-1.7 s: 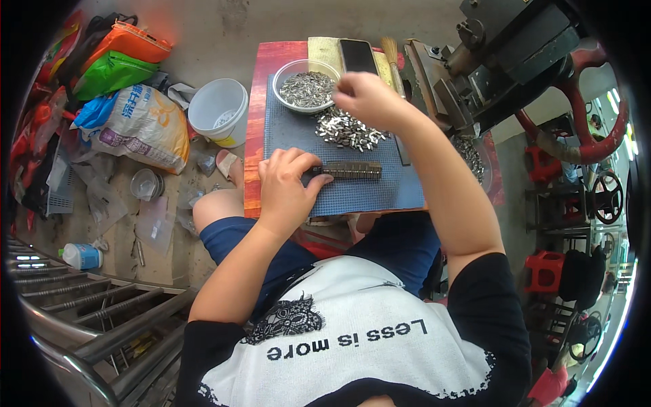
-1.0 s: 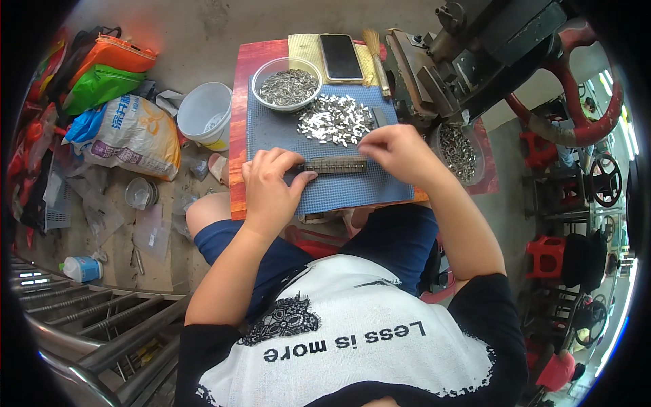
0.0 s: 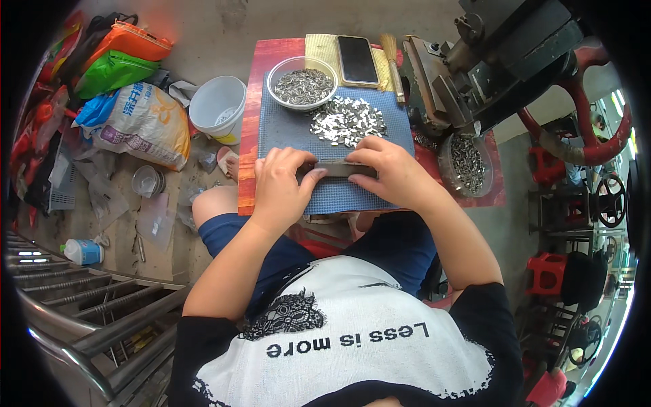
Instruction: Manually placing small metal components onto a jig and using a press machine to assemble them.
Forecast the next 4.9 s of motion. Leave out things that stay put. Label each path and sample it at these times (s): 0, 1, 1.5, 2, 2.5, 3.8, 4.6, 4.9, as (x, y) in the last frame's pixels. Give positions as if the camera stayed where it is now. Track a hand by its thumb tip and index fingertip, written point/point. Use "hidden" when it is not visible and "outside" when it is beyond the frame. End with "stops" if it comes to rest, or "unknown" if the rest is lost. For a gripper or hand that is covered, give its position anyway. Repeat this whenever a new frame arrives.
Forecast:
slotted dark metal jig bar: (338, 172) (450, 99) (445, 98) (447, 85) (441, 78) (480, 145) (347, 167) (344, 168)
flat grey metal cover strip: (339, 167) (453, 96) (452, 96) (453, 83) (447, 75) (489, 144) (400, 121) (400, 121)
left hand: (321, 172)/(313, 164) (456, 130)/(433, 59) (454, 132)/(427, 60) (454, 116)/(421, 45) (450, 107)/(420, 39) (427, 162)/(425, 89) (331, 173)/(324, 155) (330, 173)/(329, 159)
right hand: (356, 179)/(353, 162) (465, 101)/(464, 100) (534, 108)/(550, 117) (599, 135)/(607, 142) (582, 139)/(594, 151) (472, 148)/(479, 144) (354, 160)/(357, 147) (362, 150)/(363, 144)

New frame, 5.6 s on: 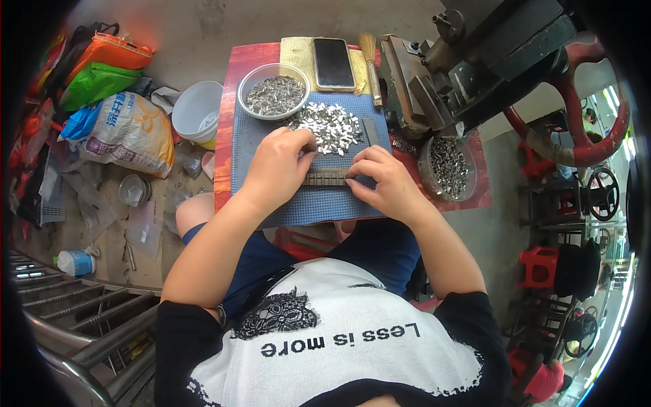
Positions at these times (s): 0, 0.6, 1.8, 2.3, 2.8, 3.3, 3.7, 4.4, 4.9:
left hand: (313, 155)/(310, 148) (293, 180)/(291, 173) (307, 166)/(303, 159) (310, 162)/(311, 154) (320, 150)/(320, 141) (310, 178)/(306, 173) (311, 178)/(307, 171) (323, 152)/(326, 146) (314, 179)/(314, 170)
right hand: (353, 184)/(353, 175) (348, 156)/(348, 148) (346, 159)/(347, 153) (346, 158)/(352, 153) (335, 181)/(339, 173) (336, 155)/(342, 153) (341, 158)/(342, 153) (334, 179)/(336, 174) (354, 165)/(356, 160)

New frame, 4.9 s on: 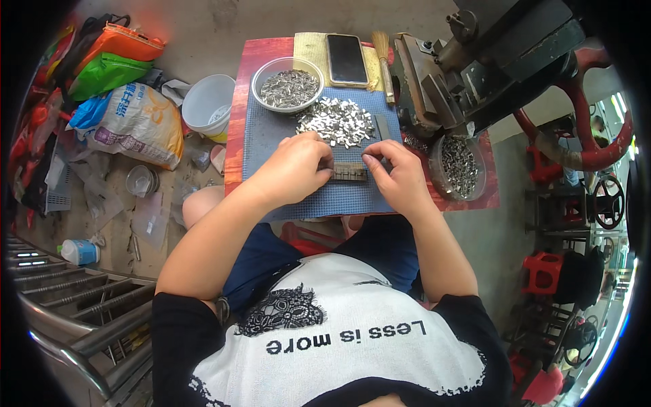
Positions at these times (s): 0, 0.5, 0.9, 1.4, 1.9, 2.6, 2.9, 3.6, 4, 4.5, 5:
slotted dark metal jig bar: (341, 172) (331, 173) (331, 174) (329, 173) (329, 173) (329, 173) (329, 173) (329, 173) (329, 173) (313, 174) (315, 173)
pinch of small silver metal pins: hidden hidden hidden hidden (291, 76) (290, 72) (289, 76) (291, 72) (290, 75) (307, 163) (310, 167)
left hand: (326, 173)/(325, 165) (269, 92)/(269, 75) (293, 100)/(293, 85) (301, 97)/(300, 87) (295, 90)/(297, 81) (294, 79)/(290, 75) (292, 84)/(282, 79) (295, 91)/(289, 85) (295, 93)/(286, 87) (305, 178)/(293, 165) (309, 180)/(297, 169)
right hand: (365, 161)/(368, 156) (343, 183)/(344, 169) (342, 183)/(345, 168) (321, 92)/(327, 90) (290, 79)/(302, 81) (289, 72)/(295, 72) (290, 73)/(298, 78) (291, 71)/(300, 75) (290, 78)/(296, 83) (308, 161)/(314, 157) (312, 167)/(318, 159)

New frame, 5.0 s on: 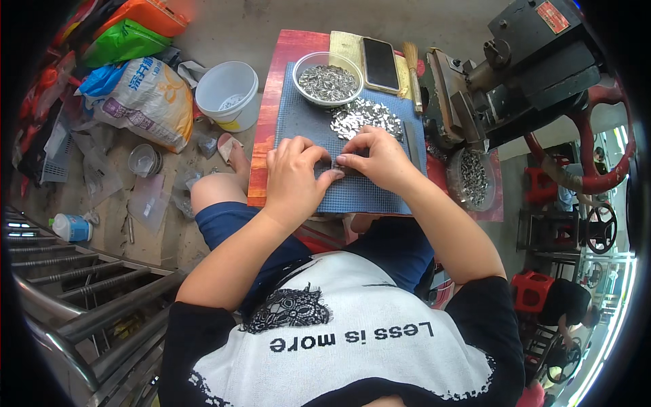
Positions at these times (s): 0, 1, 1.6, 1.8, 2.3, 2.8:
slotted dark metal jig bar: (344, 168) hidden (357, 169) (356, 168) (355, 168) (351, 172)
flat grey metal cover strip: (412, 143) (412, 143) (412, 143) (412, 141) (414, 137) (361, 168)
pinch of small silver metal pins: (337, 162) (367, 165) (384, 165) (365, 89) hidden hidden
right hand: (339, 162)/(346, 155) (368, 167)/(371, 161) (385, 168)/(388, 164) (363, 96)/(364, 97) (409, 148)/(420, 145) (372, 179)/(371, 164)

